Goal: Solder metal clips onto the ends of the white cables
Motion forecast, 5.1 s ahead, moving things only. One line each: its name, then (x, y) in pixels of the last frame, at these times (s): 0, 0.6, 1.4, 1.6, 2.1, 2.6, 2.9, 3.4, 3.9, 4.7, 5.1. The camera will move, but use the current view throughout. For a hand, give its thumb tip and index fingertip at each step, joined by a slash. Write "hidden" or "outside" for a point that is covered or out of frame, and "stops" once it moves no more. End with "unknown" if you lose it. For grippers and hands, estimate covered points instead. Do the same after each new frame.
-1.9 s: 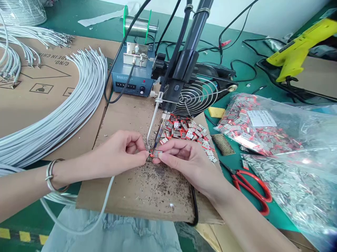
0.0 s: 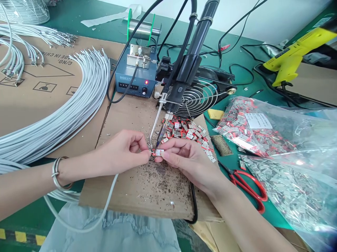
white cable: (106, 206) (108, 204) (106, 205) (107, 205) (106, 205) (107, 204) (107, 205) (106, 205) (107, 206) (108, 205) (104, 219)
metal clip with red insert: (159, 153) (160, 153) (158, 152) (158, 152) (158, 153) (159, 152) (159, 152) (155, 151) (159, 154) (162, 154) (166, 169)
left hand: (150, 156)/(145, 158) (148, 156)/(143, 157) (149, 155)/(144, 157) (148, 155)/(143, 157) (148, 156)/(143, 159) (148, 156)/(143, 159) (149, 156)/(144, 159) (148, 155)/(144, 158) (147, 157)/(143, 160) (148, 158)/(144, 161) (151, 164)/(144, 169)
right hand: (159, 154)/(159, 150) (158, 153)/(159, 150) (158, 153)/(158, 150) (157, 153)/(158, 149) (159, 155)/(159, 151) (160, 155)/(159, 151) (161, 155)/(159, 151) (158, 155)/(158, 151) (158, 156)/(159, 152) (159, 157)/(159, 154) (159, 166)/(158, 163)

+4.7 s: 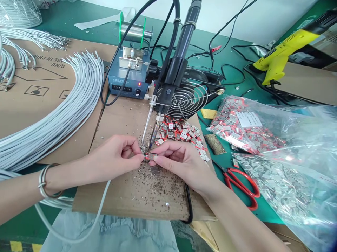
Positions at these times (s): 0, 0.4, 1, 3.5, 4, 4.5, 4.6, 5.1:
white cable: (100, 210) (97, 221) outside outside stops
metal clip with red insert: (151, 156) (152, 172) hidden hidden hidden hidden hidden hidden
left hand: (142, 160)/(137, 163) (144, 166)/(137, 171) (154, 237)/(145, 234) unknown
right hand: (152, 159)/(152, 155) (151, 168)/(151, 164) (167, 237)/(166, 228) outside outside outside outside outside

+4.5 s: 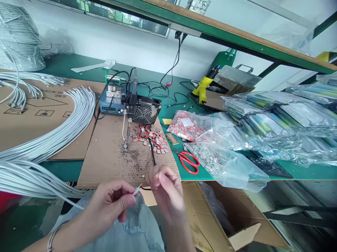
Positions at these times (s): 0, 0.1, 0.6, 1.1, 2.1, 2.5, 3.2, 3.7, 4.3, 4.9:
white cable: (133, 195) (130, 195) (130, 197) (129, 193) (129, 197) (129, 199) (126, 189) (125, 193) (122, 196) (104, 216)
left hand: (139, 193)/(137, 200) (135, 192)/(134, 205) (132, 193)/(127, 212) (131, 193)/(133, 202) (134, 193)/(132, 206) (133, 192)/(132, 209) (132, 190)/(129, 195) (130, 195)/(128, 202) (129, 193)/(124, 200) (126, 193)/(120, 199)
right hand: (156, 177)/(155, 188) (142, 188)/(141, 187) (133, 194)/(138, 198) (133, 188)/(133, 192) (135, 192)/(133, 191) (134, 196)/(135, 198) (130, 183)/(135, 193) (129, 189)/(133, 194) (146, 170)/(148, 181) (125, 187)/(128, 191)

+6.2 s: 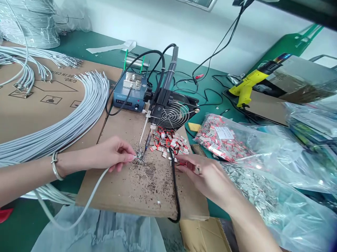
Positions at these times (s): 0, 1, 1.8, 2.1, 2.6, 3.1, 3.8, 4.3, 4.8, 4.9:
white cable: (90, 201) (104, 189) (98, 195) (84, 223) outside outside outside (107, 233) (108, 221) (108, 224)
metal clip with red insert: (175, 160) (147, 155) (166, 154) hidden hidden hidden hidden hidden hidden hidden
red-handled scissors: (219, 187) (219, 187) (219, 187) (218, 186) (244, 213) (202, 231) outside outside (133, 249) outside
left hand: (136, 160)/(133, 164) (142, 157)/(140, 161) (135, 167)/(132, 171) (119, 188)/(121, 186) (115, 216)/(128, 201) (116, 229)/(130, 217) (114, 230)/(129, 220) (115, 230)/(128, 221) (131, 240)/(95, 239) (132, 242)/(93, 241)
right hand: (180, 165)/(175, 162) (145, 155)/(148, 155) (165, 160)/(162, 153) (217, 187)/(219, 188) (224, 212)/(225, 202) unknown

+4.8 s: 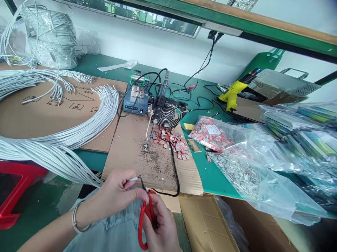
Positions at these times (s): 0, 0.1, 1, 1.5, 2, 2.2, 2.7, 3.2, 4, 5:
white cable: (131, 181) (131, 182) (120, 202) (145, 188) (144, 187) (145, 192) (131, 202) (138, 196) (143, 181) (119, 160)
red-handled scissors: (147, 209) (146, 210) (212, 173) stops
left hand: (147, 192)/(123, 189) (148, 192)/(122, 190) (139, 179)/(139, 189) (151, 187)/(147, 196) (152, 189)/(145, 193) (151, 194)/(144, 198) (148, 190)/(139, 193) (141, 193)/(134, 206) (146, 182)/(145, 189) (144, 143)/(132, 148)
right hand: (141, 211)/(141, 197) (141, 211)/(140, 197) (211, 167)/(214, 164) (146, 183)/(147, 187) (146, 184)/(149, 194) (145, 188)/(148, 190) (152, 172)/(156, 185) (141, 193)/(142, 196) (145, 179)/(146, 181) (172, 140)/(173, 142)

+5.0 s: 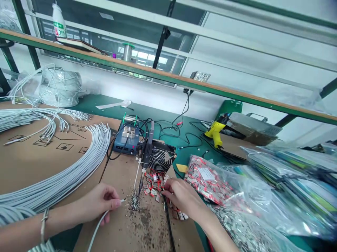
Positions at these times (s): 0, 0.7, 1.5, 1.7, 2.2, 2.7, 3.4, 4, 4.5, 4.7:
white cable: (96, 230) (101, 240) (103, 238) (104, 237) (106, 233) (108, 233) (108, 233) (109, 231) (108, 236) (108, 236)
metal clip with red insert: (163, 192) (158, 196) (141, 198) stops
left hand: (130, 202)/(117, 205) (136, 203)/(130, 207) (136, 200)/(135, 206) (137, 201)/(138, 204) (137, 198)/(137, 202) (138, 198)/(137, 204) (138, 197)/(138, 201) (138, 197)/(137, 202) (136, 198)/(136, 204) (136, 199)/(136, 205)
right hand: (165, 190)/(166, 193) (160, 195)/(156, 195) (140, 198)/(141, 197) stops

